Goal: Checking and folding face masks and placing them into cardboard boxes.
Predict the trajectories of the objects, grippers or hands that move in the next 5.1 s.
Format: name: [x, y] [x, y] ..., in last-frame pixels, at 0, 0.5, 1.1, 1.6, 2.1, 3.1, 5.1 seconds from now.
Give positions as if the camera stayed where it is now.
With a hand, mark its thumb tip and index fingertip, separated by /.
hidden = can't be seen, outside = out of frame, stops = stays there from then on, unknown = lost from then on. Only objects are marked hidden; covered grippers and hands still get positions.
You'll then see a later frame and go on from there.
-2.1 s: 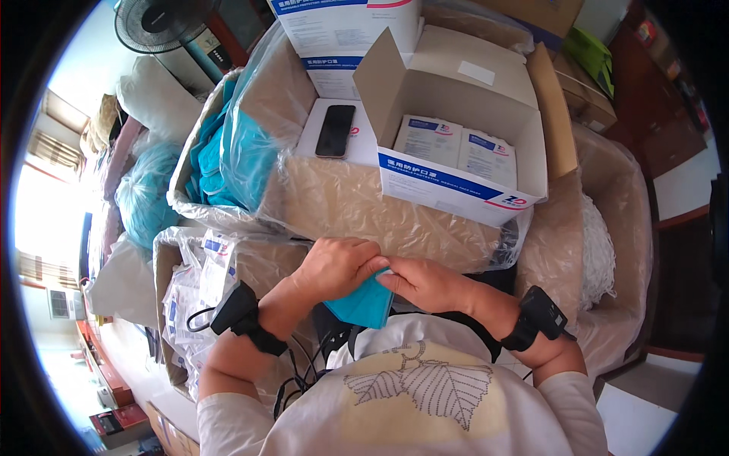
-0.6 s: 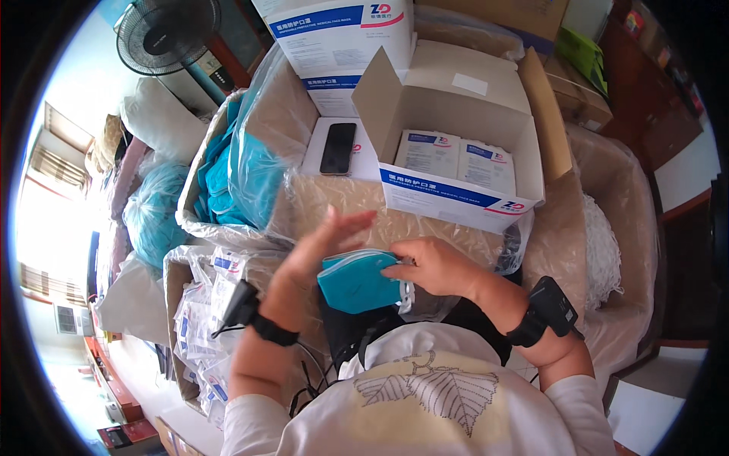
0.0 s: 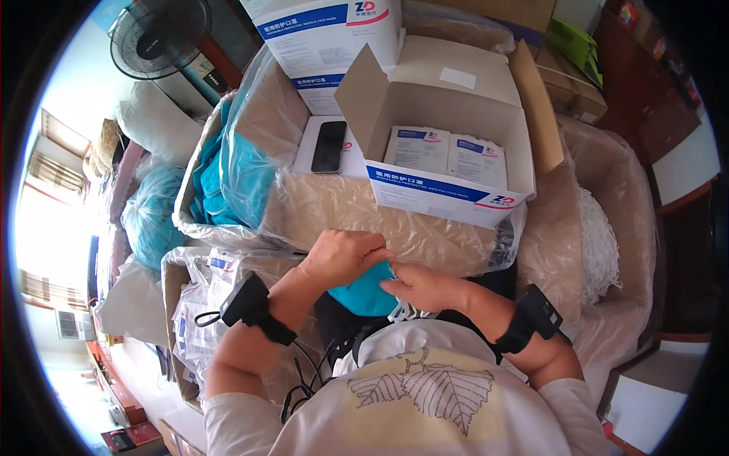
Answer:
teal folded face masks: [366, 290] [357, 305] [354, 298] [352, 291] [341, 277] [319, 246] hidden
white elastic mask straps: [406, 311] [397, 302] [387, 298] [414, 257] [364, 265] hidden hidden
white printed mask pouches: [417, 150] [417, 150] [417, 150] [417, 150] [417, 150] [417, 150] [449, 98]
left hand: [387, 257]/[376, 253] [382, 268]/[372, 269] [378, 258]/[365, 260] [379, 255]/[365, 257] [361, 235]/[346, 241] [301, 236]/[318, 236] [381, 157]/[380, 130]
right hand: [384, 284]/[385, 281] [391, 297]/[396, 309] [372, 282]/[376, 283] [371, 279]/[374, 275] [364, 273]/[376, 277] [615, 210]/[609, 210] [501, 112]/[493, 101]

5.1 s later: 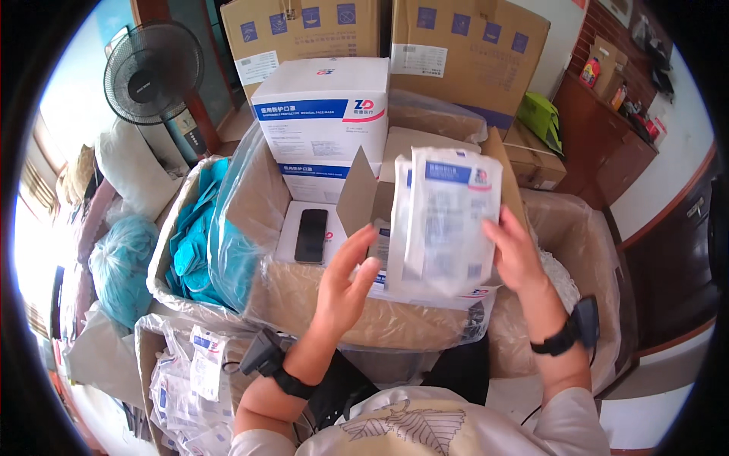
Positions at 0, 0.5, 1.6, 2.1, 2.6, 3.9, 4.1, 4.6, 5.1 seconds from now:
white printed mask pouches: [447, 222] [406, 363] [355, 362] [375, 371] [374, 367] [345, 378] [329, 376] [306, 390] [176, 374]
teal folded face masks: hidden hidden [343, 341] [378, 355] [370, 351] [398, 390] [386, 391] [367, 393] [496, 261]
white elastic mask straps: hidden hidden hidden hidden hidden [358, 390] [346, 398] [331, 397] [425, 196]
left hand: [383, 270]/[378, 241] [405, 345]/[400, 337] [327, 294]/[326, 299] [359, 316]/[356, 317] [351, 317]/[350, 318] [343, 337]/[342, 336] [322, 336]/[323, 334] [296, 345]/[300, 343] [147, 379]/[148, 379]
right hand: [483, 223]/[475, 209] [433, 342]/[439, 327] [399, 395]/[407, 390] [396, 354]/[407, 348] [375, 355]/[378, 339] [372, 356]/[380, 348] [365, 354]/[369, 348] [340, 353]/[341, 349] [476, 241]/[467, 232]

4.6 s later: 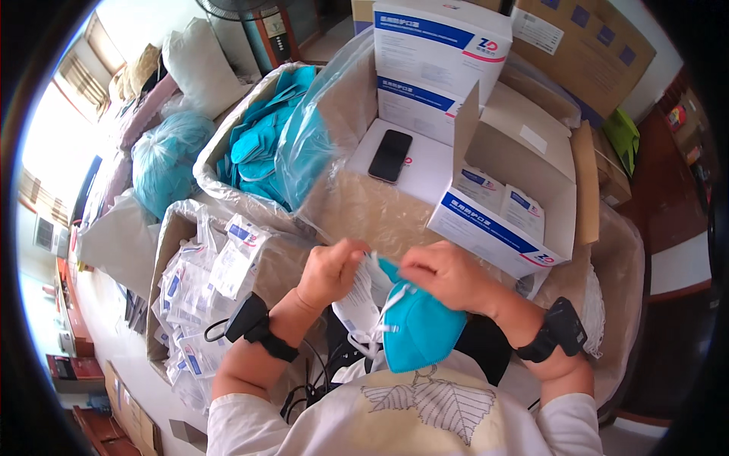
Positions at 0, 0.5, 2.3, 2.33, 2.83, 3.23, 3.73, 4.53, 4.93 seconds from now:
white printed mask pouches: [358, 301] [197, 264] hidden hidden hidden hidden hidden hidden hidden
teal folded face masks: [419, 324] [582, 226] [442, 314] [441, 314] [434, 313] [422, 338] [378, 300] [338, 273] [393, 349]
white elastic mask straps: [378, 319] [535, 140] [454, 282] [453, 282] [459, 313] [440, 343] [440, 281] [412, 299] [433, 330]
left hand: [358, 251]/[363, 250] [163, 264]/[164, 265] [439, 306]/[443, 296] [442, 309]/[445, 298] [434, 300]/[438, 287] [492, 320]/[483, 295] [468, 247]/[445, 261] [415, 240]/[406, 226] [447, 336]/[467, 290]
right hand: [407, 271]/[407, 267] [570, 200]/[564, 189] [467, 314]/[470, 318] [465, 315]/[469, 319] [454, 318]/[457, 314] [443, 315]/[438, 310] [469, 300]/[462, 300] [439, 314]/[426, 339] [442, 309]/[436, 321]

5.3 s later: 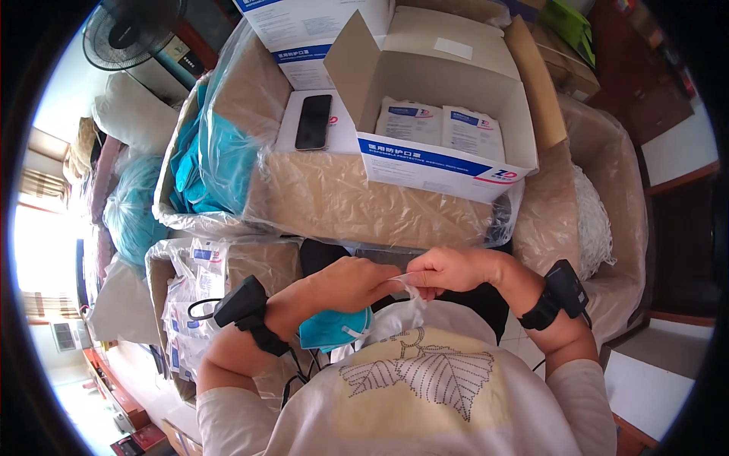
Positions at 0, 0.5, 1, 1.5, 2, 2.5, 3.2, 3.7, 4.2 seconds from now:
teal folded face masks: [334, 325] [297, 332] [321, 318] [316, 317] [295, 336] [241, 311] [332, 292] [343, 286] [347, 296]
white elastic mask straps: [410, 292] [391, 302] [374, 251] [380, 256] [395, 307] [273, 243] [348, 209] [366, 269] [375, 273]
left hand: [400, 292]/[394, 283] [364, 304]/[356, 307] [368, 261]/[366, 275] [370, 276]/[359, 277] [358, 312]/[339, 305] [269, 256]/[263, 269] [327, 204]/[348, 204] [344, 210]/[339, 188] [365, 243]/[355, 252]
right hand: [407, 278]/[418, 294] [427, 310]/[438, 321] [391, 250]/[386, 263] [373, 277]/[389, 299] [454, 322]/[465, 335] [498, 291]/[503, 307] [362, 297]/[366, 261] [362, 270]/[367, 281] [393, 284]/[403, 281]

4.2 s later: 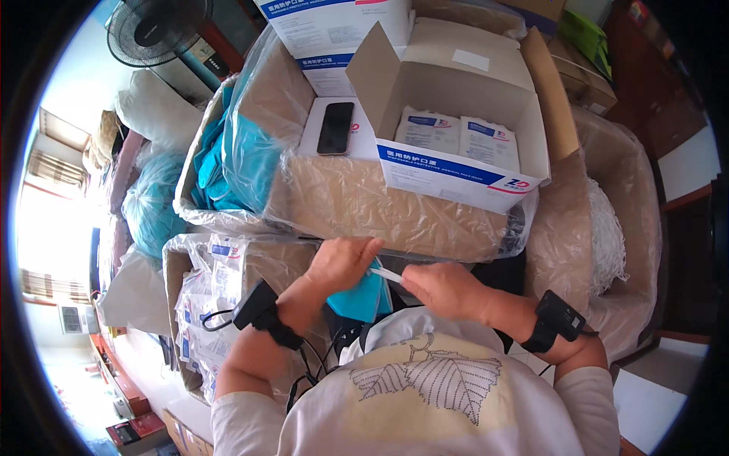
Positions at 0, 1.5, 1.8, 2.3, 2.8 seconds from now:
teal folded face masks: [360, 295] [347, 269] [371, 286] [375, 300] [372, 254]
white elastic mask straps: [388, 275] [383, 253] [393, 254] [404, 250] [406, 289]
left hand: [381, 245]/[371, 254] [314, 192]/[346, 203] [388, 236]/[383, 241] [397, 246]/[392, 254] [391, 204]/[380, 215]
right hand: [406, 286]/[415, 284] [377, 268]/[382, 249] [380, 264]/[380, 254] [390, 283]/[385, 275] [405, 309]/[411, 299]

